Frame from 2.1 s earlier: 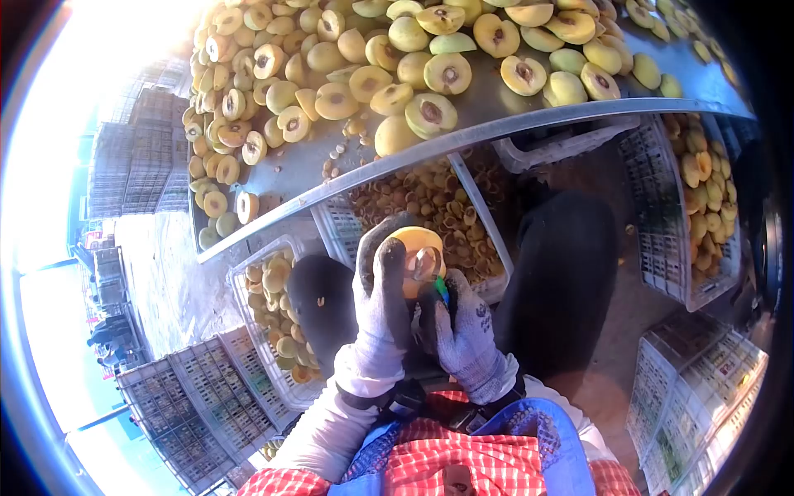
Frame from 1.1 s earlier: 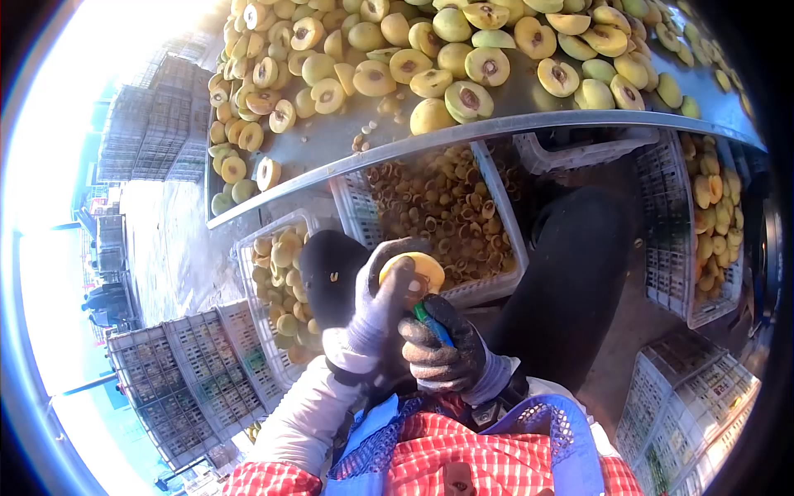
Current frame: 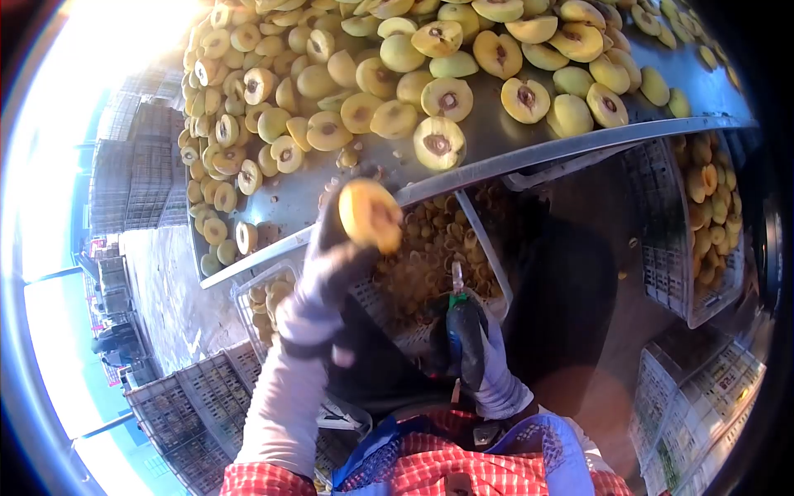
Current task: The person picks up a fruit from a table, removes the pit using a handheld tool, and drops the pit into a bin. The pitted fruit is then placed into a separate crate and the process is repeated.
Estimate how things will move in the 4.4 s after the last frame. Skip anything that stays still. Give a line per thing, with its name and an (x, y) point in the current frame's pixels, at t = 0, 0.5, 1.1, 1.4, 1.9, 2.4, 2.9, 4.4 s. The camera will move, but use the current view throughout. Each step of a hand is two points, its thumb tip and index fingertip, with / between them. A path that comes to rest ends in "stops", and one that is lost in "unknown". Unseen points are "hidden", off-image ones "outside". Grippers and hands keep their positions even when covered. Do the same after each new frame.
pitting tool with green and blue handle: (458, 301) (434, 339) (427, 378) (423, 353) (454, 309) (445, 334) (441, 347) (459, 358)
yellow peach half: (371, 216) (402, 316) (417, 334) hidden hidden hidden hidden hidden
yellow peach half: (439, 143) (439, 143) (439, 143) (439, 143) (447, 141) (421, 300) (415, 316) (434, 336)
left hand: (379, 245)/(379, 176) (394, 320)/(391, 282) (383, 322)/(416, 317) (276, 319)/(261, 308) (461, 157)/(442, 123) (407, 300)/(410, 273) (406, 321)/(399, 296) (442, 341)/(436, 312)
right hand: (455, 325)/(441, 309) (421, 362)/(422, 339) (435, 357)/(423, 398) (432, 339)/(417, 375) (463, 315)/(431, 315) (432, 349)/(451, 323) (428, 365)/(440, 326) (448, 382)/(452, 351)

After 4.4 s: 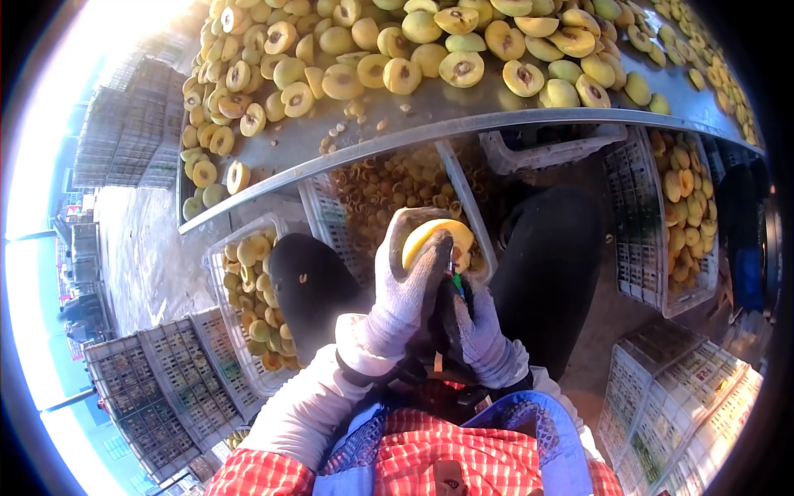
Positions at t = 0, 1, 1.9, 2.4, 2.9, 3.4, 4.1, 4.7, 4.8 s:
pitting tool with green and blue handle: (457, 283) (414, 277) (433, 258) (456, 236) (438, 256) (422, 276) (408, 295) (413, 322) (418, 317)
yellow peach half: hidden hidden hidden (423, 172) (385, 251) (381, 263) (367, 271) (410, 276) (411, 275)
left hand: (450, 239)/(442, 219) (252, 220)/(228, 203) (429, 46)/(419, 18) (400, 203)/(428, 146) (379, 280)/(364, 216) (388, 263)/(376, 237) (358, 265)/(367, 241) (396, 263)/(426, 264) (393, 262)/(423, 265)
right hand: (445, 308)/(449, 277) (420, 266)/(402, 297) (438, 254)/(418, 270) (467, 245)/(429, 251) (416, 272)/(407, 262) (406, 284)/(414, 257) (397, 309)/(407, 282) (427, 301)/(413, 353) (435, 293)/(420, 344)

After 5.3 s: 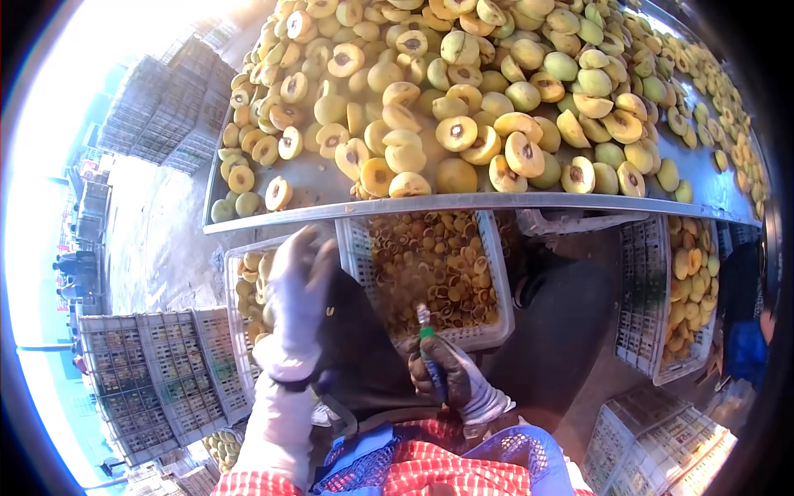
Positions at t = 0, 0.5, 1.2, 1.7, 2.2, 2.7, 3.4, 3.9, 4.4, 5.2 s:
pitting tool with green and blue handle: (427, 337) (470, 301) (481, 309) (478, 350) (455, 339) (454, 355) (452, 368) (437, 365) (415, 369) (436, 324)
yellow peach half: (409, 186) (424, 177) (429, 293) (432, 309) (431, 312) (453, 309) (452, 319) (442, 327) (368, 329) hidden
peach pit: hidden hidden hidden hidden (445, 322) hidden hidden (432, 336) (411, 340) hidden
left hand: (333, 252)/(314, 235) (424, 162)/(421, 146) (432, 284)/(432, 265) (429, 302)/(434, 284) (428, 308)/(427, 283) (460, 306)/(457, 284) (463, 329)/(458, 296) (426, 316)/(448, 316) (350, 314)/(375, 317) (379, 215)/(361, 200)
right hand: (433, 338)/(411, 349) (468, 309)/(452, 309) (459, 322)/(473, 293) (445, 345)/(468, 325) (443, 351)/(450, 328) (437, 369)/(443, 345) (462, 347)/(444, 380) (451, 349)/(438, 384) (420, 360)/(409, 390) (448, 314)/(423, 345)

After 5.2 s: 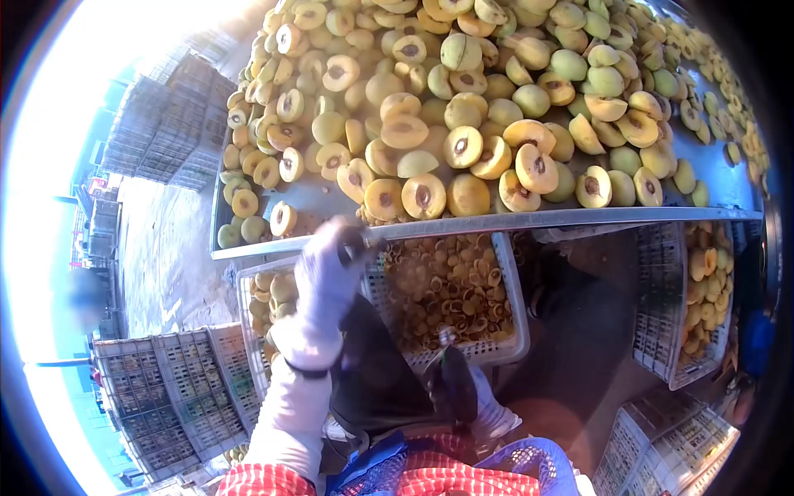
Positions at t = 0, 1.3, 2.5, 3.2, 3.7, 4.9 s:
pitting tool with green and blue handle: (448, 353) (457, 368) (448, 346) (471, 330) (467, 349) (465, 381)
yellow peach half: (385, 198) (436, 335) hidden hidden hidden hidden
yellow peach half: (356, 180) (356, 180) (349, 188) (436, 329) (428, 355) (437, 374)
peach pit: hidden hidden hidden (439, 331) hidden (453, 374)
left hand: (384, 247)/(364, 231) (421, 328)/(435, 315) (356, 190)/(331, 179) (416, 332)/(423, 289) (437, 350)/(436, 320) (436, 362)/(438, 331)
right hand: (460, 344)/(435, 374) (448, 376)/(458, 359) (458, 339)/(432, 364) (452, 343)/(456, 331) (453, 355)/(465, 333) (453, 392)/(463, 362)

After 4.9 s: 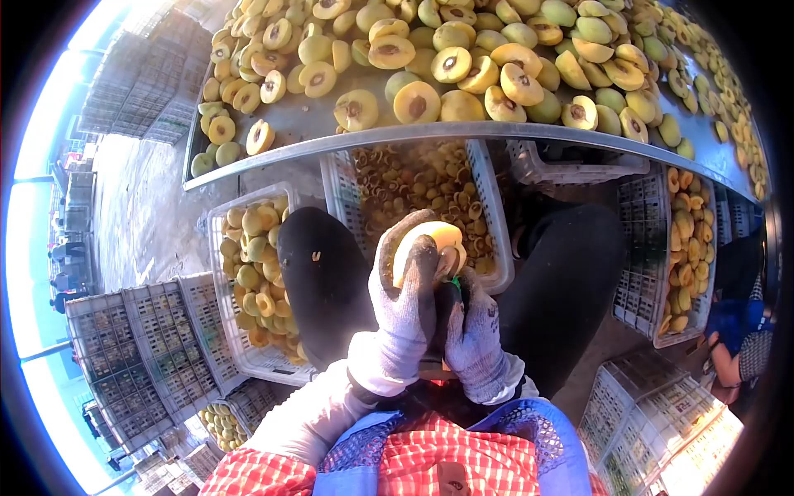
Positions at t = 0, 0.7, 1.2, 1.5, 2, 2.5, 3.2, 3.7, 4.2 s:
pitting tool with green and blue handle: (455, 284) (461, 275) (454, 306) (460, 299) (445, 294) (441, 271) (450, 243) (456, 268) (455, 283)
yellow peach half: (428, 252) (433, 246) (452, 255) (454, 255) (372, 267) hidden hidden hidden hidden
yellow peach half: (356, 110) (356, 110) (356, 110) (356, 110) (356, 110) (356, 111) (431, 213) (429, 233) (448, 250)
peach pit: hidden hidden hidden hidden hidden hidden (441, 215) (451, 239) (453, 259)
left hand: (427, 238)/(425, 216) (441, 239)/(432, 214) (470, 239)/(475, 229) (468, 240)/(471, 237) (347, 242)/(369, 241) (364, 109)/(339, 87) (423, 190)/(419, 178) (424, 223)/(410, 196) (455, 221)/(461, 213)
right hand: (443, 295)/(452, 265) (446, 290)/(456, 264) (441, 312)/(424, 319) (474, 278)/(461, 323) (458, 275)/(444, 319) (452, 257)/(431, 290) (433, 271)/(444, 247) (438, 288)/(449, 262) (436, 309)/(438, 286)

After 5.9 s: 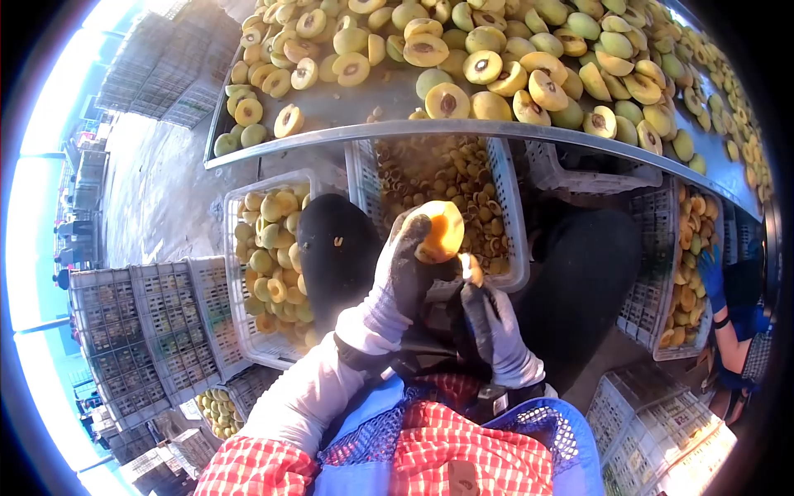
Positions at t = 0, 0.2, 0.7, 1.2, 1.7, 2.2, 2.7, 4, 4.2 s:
pitting tool with green and blue handle: (469, 285) (462, 288) (455, 283) (465, 293) (452, 287) (440, 288) (505, 185) (482, 192) (442, 240)
yellow peach half: (438, 232) (435, 231) (427, 230) (357, 234) hidden hidden hidden hidden hidden
peach pit: (471, 269) (466, 272) (474, 250) hidden hidden hidden hidden hidden hidden
left hand: (418, 218)/(434, 215) (425, 219)/(436, 210) (429, 224)/(425, 199) (352, 230)/(347, 207) (266, 208)/(246, 201) (295, 313)/(280, 301) (311, 114)/(307, 93) (427, 66)/(418, 46) (428, 66)/(424, 44)
right hand: (472, 311)/(461, 301) (459, 308)/(459, 286) (451, 300)/(442, 293) (466, 286)/(451, 300) (448, 271)/(446, 289) (429, 271)/(432, 285) (497, 190)/(490, 180) (468, 203)/(459, 176) (461, 219)/(443, 207)

